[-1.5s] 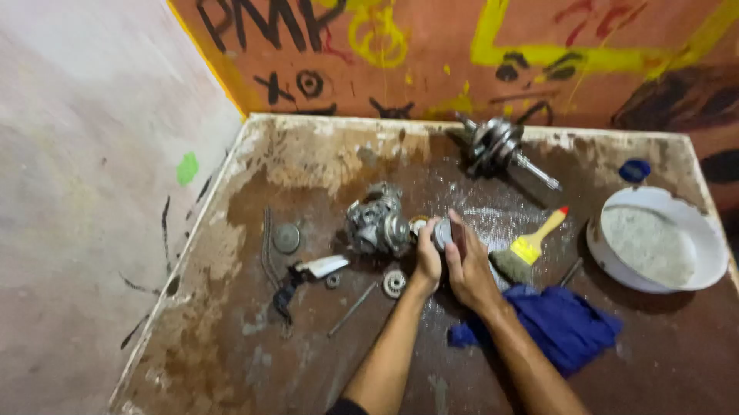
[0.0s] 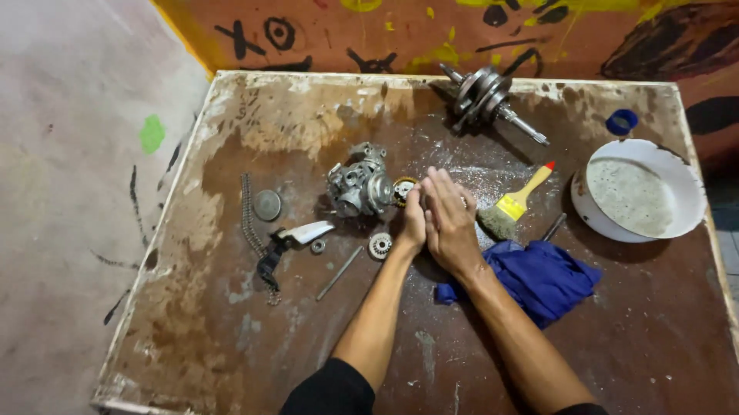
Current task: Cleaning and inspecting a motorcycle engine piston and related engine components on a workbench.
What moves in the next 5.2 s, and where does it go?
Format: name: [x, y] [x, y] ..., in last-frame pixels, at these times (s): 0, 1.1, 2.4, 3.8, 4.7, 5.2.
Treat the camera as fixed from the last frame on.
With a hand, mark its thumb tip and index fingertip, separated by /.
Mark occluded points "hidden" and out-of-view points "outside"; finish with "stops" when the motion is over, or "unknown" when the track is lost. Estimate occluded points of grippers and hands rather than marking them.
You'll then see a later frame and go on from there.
silver metal piston: hidden [432, 196] [437, 189] [446, 193] stops
small reddish-brown sandpaper piece: hidden [450, 194] [431, 194] [459, 197] hidden hidden
left hand: [415, 185]/[438, 188] [418, 182]/[434, 191] [415, 177]/[441, 179] [430, 175]/[450, 183] [441, 179]/[449, 190] [440, 187]/[454, 191]
right hand: [429, 208]/[428, 179] [443, 200]/[450, 171] [432, 210]/[426, 191] [447, 200]/[455, 174] [455, 192]/[460, 168] [457, 193]/[453, 175]

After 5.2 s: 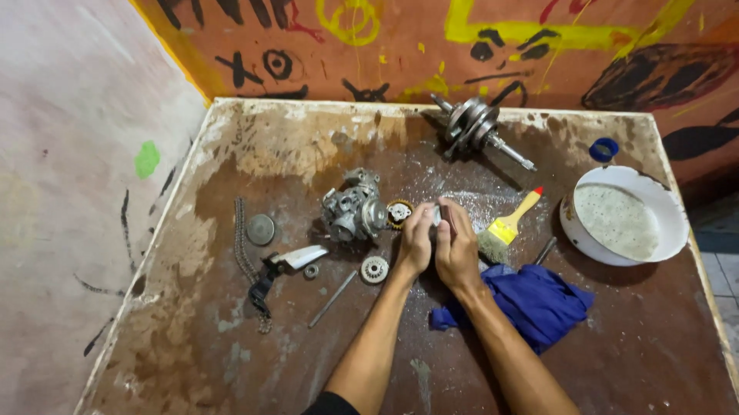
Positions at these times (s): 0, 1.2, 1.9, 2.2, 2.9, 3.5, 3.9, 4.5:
small reddish-brown sandpaper piece: hidden hidden hidden [449, 218] [451, 219] hidden hidden [428, 233]
left hand: [428, 212]/[441, 217] [408, 212]/[427, 218] [426, 214]/[435, 225] [425, 219]/[429, 232] [427, 213]/[438, 225] [426, 210]/[441, 220] [427, 214]/[438, 223] [400, 208]/[420, 211]
right hand: [445, 218]/[440, 202] [423, 235]/[421, 202] [441, 220]/[444, 191] [446, 215]/[443, 190] [437, 221]/[439, 196] [454, 219]/[441, 194] [450, 219]/[442, 194] [425, 237]/[419, 209]

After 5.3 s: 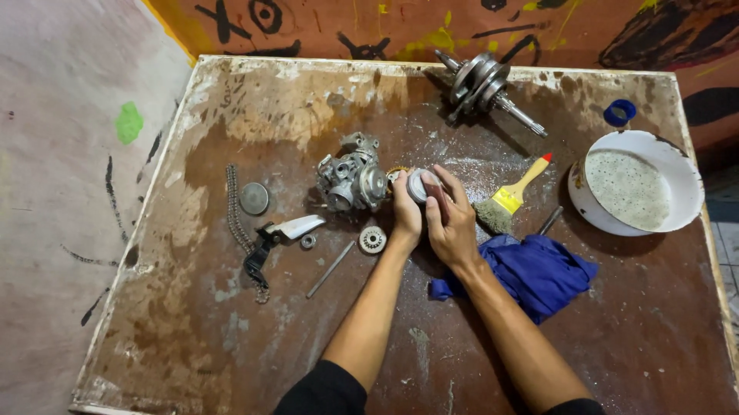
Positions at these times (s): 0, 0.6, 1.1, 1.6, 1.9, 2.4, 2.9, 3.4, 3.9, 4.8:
silver metal piston: [421, 186] [424, 187] [432, 192] [432, 190] [432, 189] [439, 192] [446, 196] [436, 193] [427, 190] [431, 176]
small reddish-brown sandpaper piece: [434, 194] [438, 196] [450, 191] [450, 190] [450, 189] [462, 183] [474, 178] hidden hidden hidden
left hand: [400, 174]/[422, 176] [420, 178]/[434, 180] [432, 179]/[441, 183] [427, 176]/[442, 178] [424, 175]/[439, 182] [428, 180]/[436, 190] [430, 176]/[446, 189] [415, 173]/[438, 182] [414, 173]/[433, 190] [440, 174]/[429, 155]
right hand: [430, 198]/[425, 176] [435, 199]/[432, 174] [446, 190]/[447, 164] [445, 188]/[441, 165] [444, 188]/[440, 166] [435, 196]/[442, 156] [467, 179]/[470, 150] [445, 201]/[434, 167] [448, 189]/[439, 158] [490, 170]/[489, 154]

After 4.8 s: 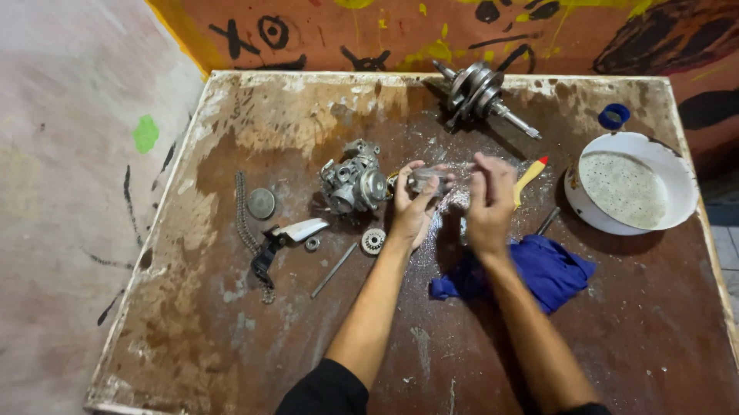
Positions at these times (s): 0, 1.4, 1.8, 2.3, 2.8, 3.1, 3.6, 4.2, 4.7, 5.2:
silver metal piston: [425, 182] [428, 188] [423, 186] [416, 185] [421, 182] [423, 183] [426, 186] [426, 182] [426, 178] [441, 191]
small reddish-brown sandpaper piece: hidden [596, 122] [512, 162] [430, 201] [424, 165] [428, 165] [431, 174] [429, 180] [440, 166] [455, 174]
left hand: [433, 179]/[422, 162] [411, 171]/[440, 186] [406, 177]/[424, 184] [388, 168]/[420, 175] [401, 166]/[423, 170] [407, 170]/[419, 167] [402, 175]/[430, 177] [418, 180]/[437, 191] [440, 179]/[441, 167] [437, 188]/[433, 183]
right hand: [479, 174]/[478, 158] [586, 150]/[593, 106] [423, 190]/[412, 174] [435, 194]/[429, 166] [427, 184]/[426, 167] [436, 183]/[433, 169] [435, 187]/[434, 165] [433, 189]/[426, 169] [447, 182]/[437, 160] [460, 185]/[439, 179]

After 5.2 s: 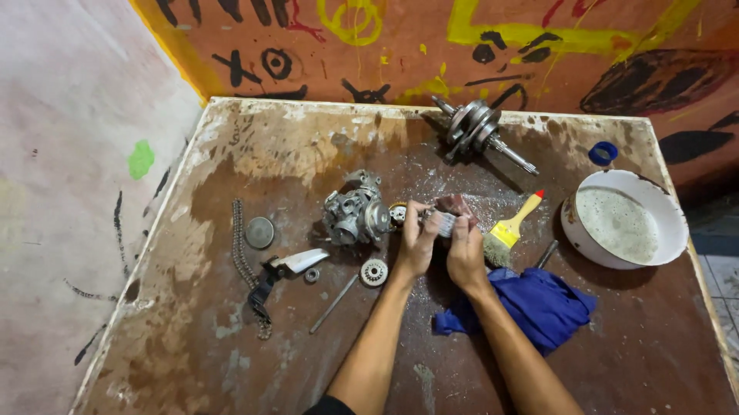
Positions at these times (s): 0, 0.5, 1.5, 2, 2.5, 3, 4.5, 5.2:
silver metal piston: [441, 222] [431, 228] [417, 227] [428, 232] [420, 229] [429, 231] stops
small reddish-brown sandpaper piece: [455, 206] [452, 211] [425, 227] [446, 208] [434, 213] [448, 218] [436, 227] [445, 216]
left hand: [437, 220]/[433, 215] [406, 206]/[426, 218] [405, 207]/[424, 220] [411, 205]/[429, 210] [414, 206]/[429, 218] stops
right hand: [460, 218]/[438, 211] [454, 217]/[451, 194] [426, 237]/[428, 217] [451, 208]/[460, 179] [437, 220]/[441, 230] [450, 221]/[450, 237] [434, 234]/[448, 249] [441, 227]/[452, 242]

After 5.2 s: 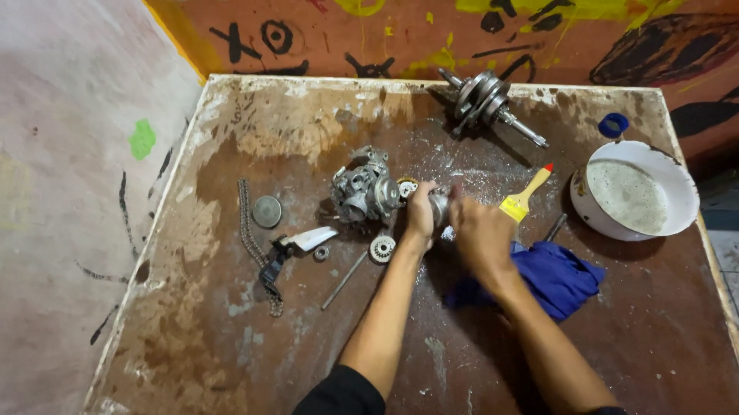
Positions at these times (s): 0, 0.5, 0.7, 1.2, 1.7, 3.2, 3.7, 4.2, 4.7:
silver metal piston: [439, 207] [440, 203] [446, 207] [445, 206] [440, 203] [431, 197] [430, 201] [446, 185] [439, 183]
small reddish-brown sandpaper piece: [456, 190] [456, 191] [462, 187] [458, 189] [453, 197] [440, 185] [440, 186] [461, 179] [456, 183]
left hand: [428, 182]/[441, 190] [426, 175]/[443, 191] [437, 178]/[445, 206] [436, 182]/[443, 203] [434, 184]/[448, 199] [426, 176]/[446, 188] [423, 175]/[439, 193] [442, 181]/[446, 179] [419, 174]/[451, 184]
right hand: [452, 201]/[463, 216] [456, 196]/[460, 212] [465, 189]/[466, 207] [461, 195]/[469, 212] [451, 201]/[463, 215] [440, 200]/[439, 176] [444, 196]/[438, 185] [461, 186]/[458, 171] [459, 190]/[456, 181]

